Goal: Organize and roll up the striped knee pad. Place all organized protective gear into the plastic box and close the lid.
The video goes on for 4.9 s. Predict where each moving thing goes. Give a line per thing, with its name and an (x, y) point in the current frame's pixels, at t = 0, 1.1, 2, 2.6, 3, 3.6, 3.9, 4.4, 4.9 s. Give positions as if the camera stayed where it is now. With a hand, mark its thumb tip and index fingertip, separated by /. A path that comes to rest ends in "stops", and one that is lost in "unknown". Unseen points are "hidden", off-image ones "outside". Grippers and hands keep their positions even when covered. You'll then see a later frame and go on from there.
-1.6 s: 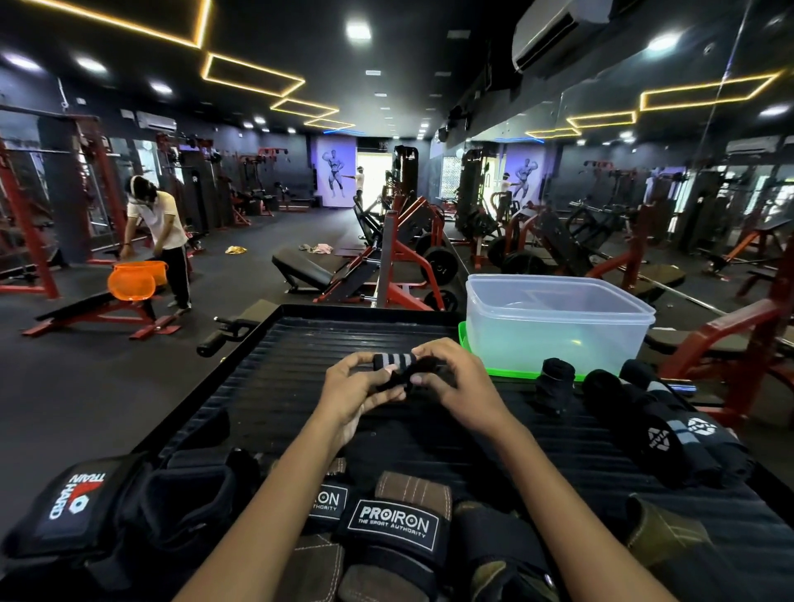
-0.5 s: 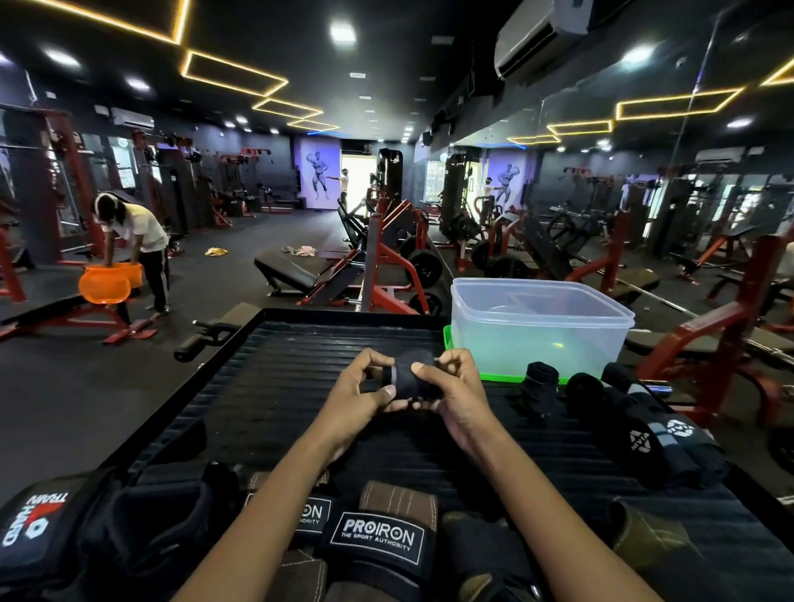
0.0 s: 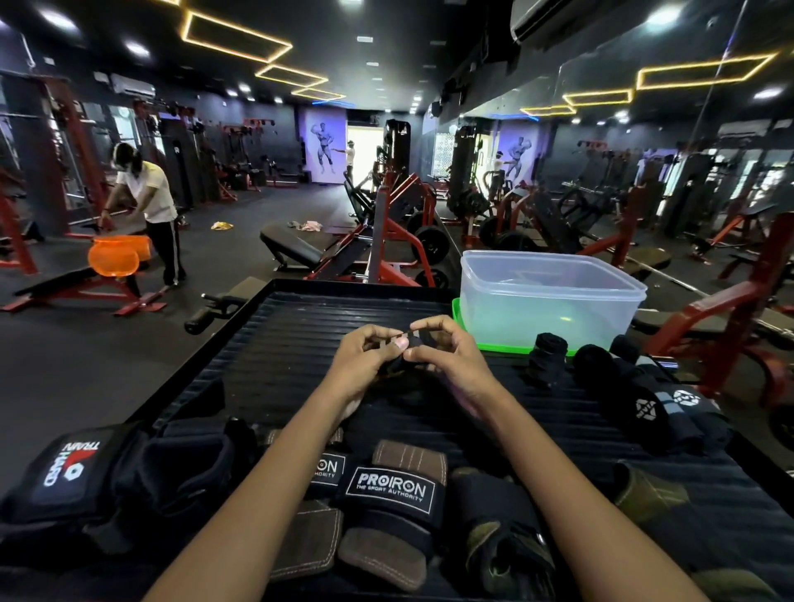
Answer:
black grey-striped knee wrap: (407, 349) (586, 369) hidden hidden hidden hidden hidden (578, 362) (578, 362)
clear plastic box: (547, 302) (547, 302) (542, 296) (533, 294) (535, 299) (502, 277) (451, 301) (396, 331) (400, 352)
left hand: (405, 343)/(406, 340) (427, 369)/(431, 366) (459, 296)/(446, 291) (461, 236)/(464, 256) (460, 230)/(464, 249) (432, 257)/(432, 258) (392, 264)/(389, 268) (326, 305)/(329, 303) (328, 324)/(334, 321)
right hand: (404, 362)/(412, 334) (536, 351)/(581, 328) (549, 305)/(551, 286) (556, 278)/(587, 278) (559, 286)/(576, 303) (560, 258)/(556, 256) (512, 268)/(502, 271) (460, 293)/(452, 298) (465, 315)/(461, 320)

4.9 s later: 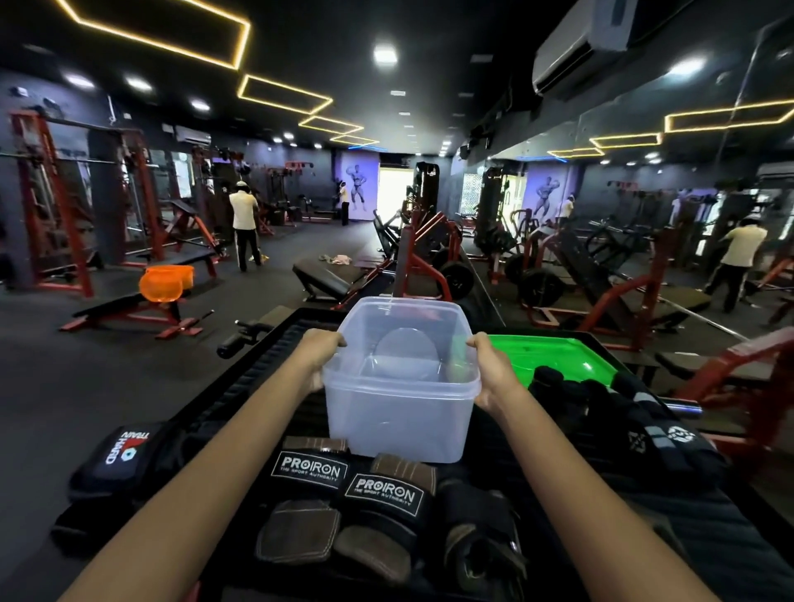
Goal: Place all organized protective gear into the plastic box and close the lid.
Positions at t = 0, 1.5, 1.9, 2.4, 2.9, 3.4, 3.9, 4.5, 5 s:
black Train Hard wrist strap: (122, 459) (141, 459) (133, 428) (263, 297) (378, 319) (386, 351) (383, 363) (382, 359) (388, 349)
black padded wrist strap: (189, 444) (165, 453) (184, 417) (316, 285) (418, 334) (426, 355) (427, 349) stops
left hand: (342, 348)/(347, 346) (116, 521)/(169, 416) (124, 457)/(150, 392) (246, 280)/(268, 274) (394, 293)/(386, 300) (386, 327)/(387, 337) (390, 335)/(399, 330) (375, 364)/(387, 343) (379, 350)/(390, 329)
right hand: (466, 345)/(461, 349) (212, 501)/(222, 418) (227, 433)/(245, 396) (338, 269)/(357, 266) (409, 313)/(432, 323) (414, 333)/(434, 331) (420, 323)/(417, 321) (428, 354)/(424, 319) (445, 323)/(442, 317)

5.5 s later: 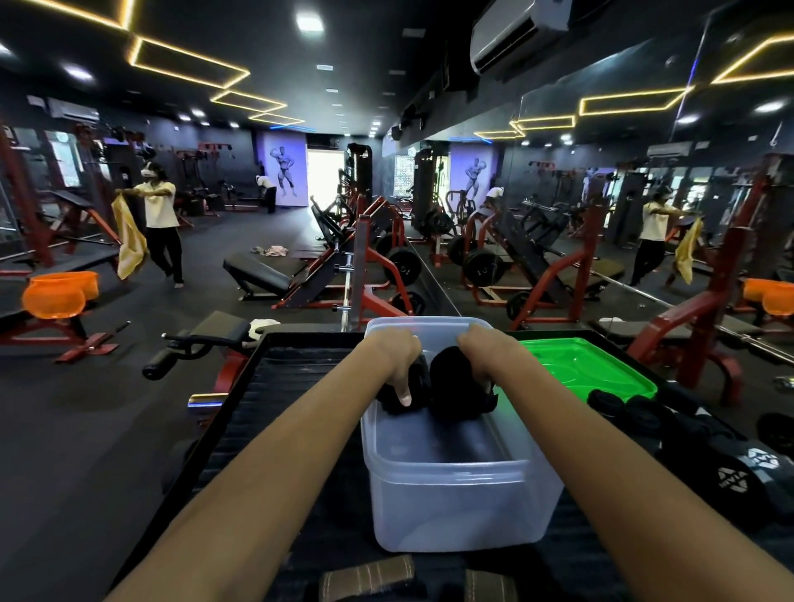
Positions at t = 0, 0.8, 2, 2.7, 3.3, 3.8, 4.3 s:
black Train Hard wrist strap: (404, 386) (402, 386) (401, 368) stops
black padded wrist strap: (459, 384) (460, 386) (457, 364) stops
brown PROIRON lifting grip: (367, 583) (367, 583) outside (405, 338) (409, 390) (406, 403) (407, 407)
brown PROIRON lifting grip: (491, 588) (491, 588) outside (502, 362) (475, 407) (470, 415) (474, 417)
left hand: (406, 401)/(406, 357) (422, 379)/(407, 369) outside/(372, 592) (410, 338)/(399, 306) (421, 385)/(406, 351) (414, 389)/(415, 348) (417, 399)/(412, 336)
right hand: (479, 370)/(465, 351) (442, 383)/(439, 365) outside/(482, 598) (495, 378)/(498, 330) (473, 412)/(448, 366) (475, 405)/(452, 376) (478, 408)/(454, 370)

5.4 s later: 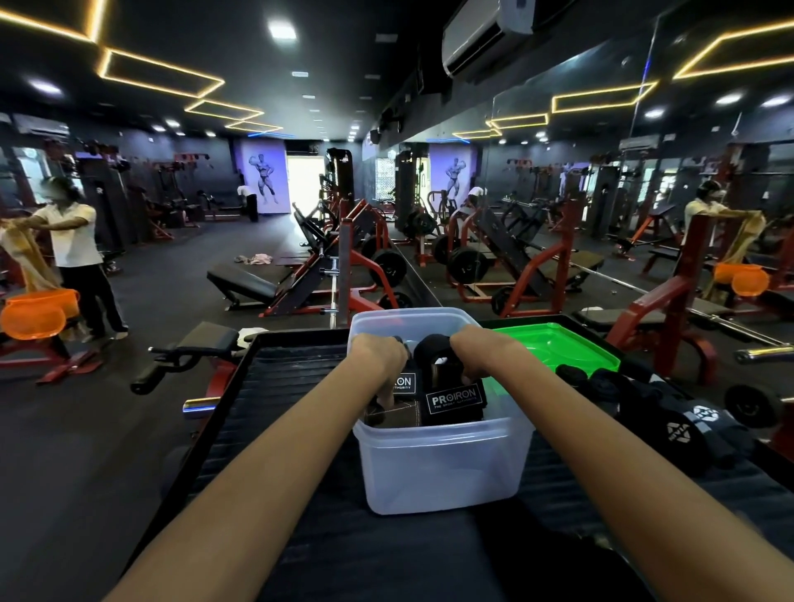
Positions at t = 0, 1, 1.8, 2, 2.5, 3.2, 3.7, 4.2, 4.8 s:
brown PROIRON lifting grip: (453, 398) (448, 390) (458, 383) stops
olive and black wrist support: (580, 593) (580, 593) (593, 589) (587, 590) (558, 573) (578, 560) (391, 333) (390, 389) (394, 395)
olive and black wrist support: hidden hidden (774, 594) (781, 583) (788, 574) (609, 401) (480, 348) (459, 386) (455, 392)
left hand: (387, 400)/(392, 359) (446, 368)/(431, 354) outside/(597, 529) outside/(591, 539) (607, 570)/(574, 540) (542, 523)/(542, 506) (387, 309)/(388, 299) (396, 398)/(392, 380) (412, 420)/(407, 374)
right hand: (471, 379)/(460, 358) (467, 357)/(466, 350) (655, 531)/(641, 504) (698, 543)/(662, 501) (727, 545)/(692, 519) (593, 358)/(572, 361) (473, 322)/(476, 317) (468, 403)/(454, 384) (462, 419)/(444, 371)

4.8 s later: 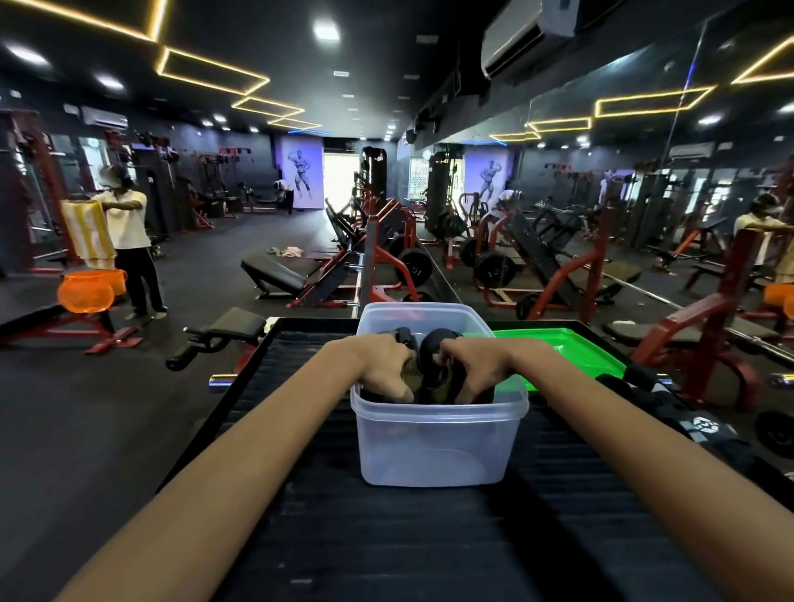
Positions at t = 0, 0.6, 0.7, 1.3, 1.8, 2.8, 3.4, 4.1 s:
black wrap with white logo: (672, 440) (672, 440) (672, 440) (672, 440) (670, 440) (684, 458) (462, 334) (440, 423)
black wrap with white logo: (706, 427) (706, 427) (706, 427) (705, 435) (704, 442) (705, 429) (545, 328) (472, 422)
left hand: (409, 402)/(410, 361) (400, 394)/(408, 350) (404, 400)/(410, 347) (507, 351)/(492, 328) (676, 446)/(649, 416) (709, 451)/(661, 426) (478, 351)/(456, 307) (437, 422)/(434, 388)
right hand: (457, 407)/(446, 362) (461, 400)/(445, 354) (461, 402)/(445, 353) (524, 346)/(528, 325) (693, 427)/(702, 410) (691, 448)/(698, 416) (545, 348)/(545, 313) (483, 405)/(471, 388)

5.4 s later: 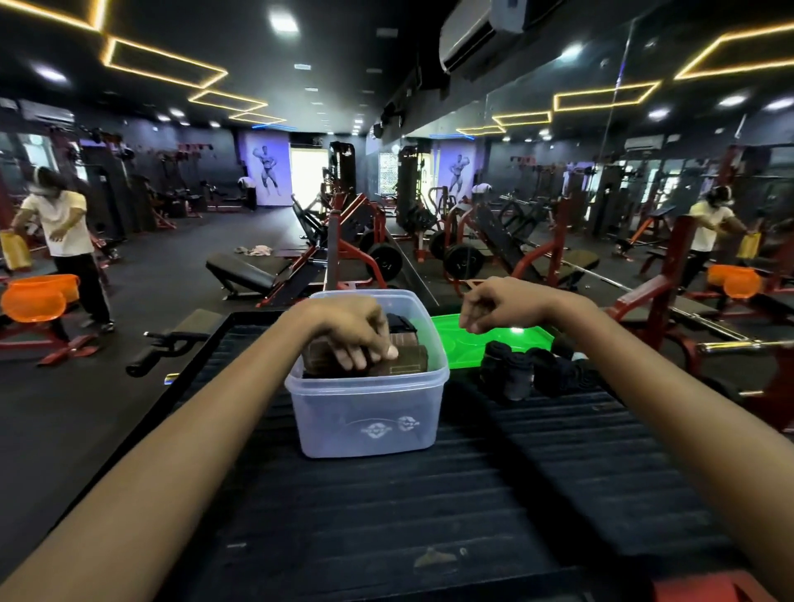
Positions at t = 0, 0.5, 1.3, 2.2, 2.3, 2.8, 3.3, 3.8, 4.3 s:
rolled black wrap with grey band: (546, 370) (546, 370) (556, 373) (367, 318) (338, 328) (321, 360) (329, 411) hidden hidden
rolled black wrap: (573, 362) (572, 351) (591, 364) (415, 312) (386, 320) (363, 342) (363, 340) (344, 333) (343, 364)
left hand: (403, 348)/(394, 344) (515, 367)/(505, 345) (580, 360)/(536, 331) (375, 316)/(370, 297) (349, 326)/(346, 304) (333, 374)/(319, 343) (336, 401)/(318, 385) (326, 372)/(325, 331) (328, 364)/(318, 357)
right hand: (485, 331)/(472, 329) (578, 359)/(583, 352) (562, 351)/(583, 358) (418, 308)/(422, 293) (394, 321)/(396, 297) (373, 341)/(367, 312) (375, 340)/(376, 311) (354, 335)/(358, 301) (352, 368)/(366, 357)

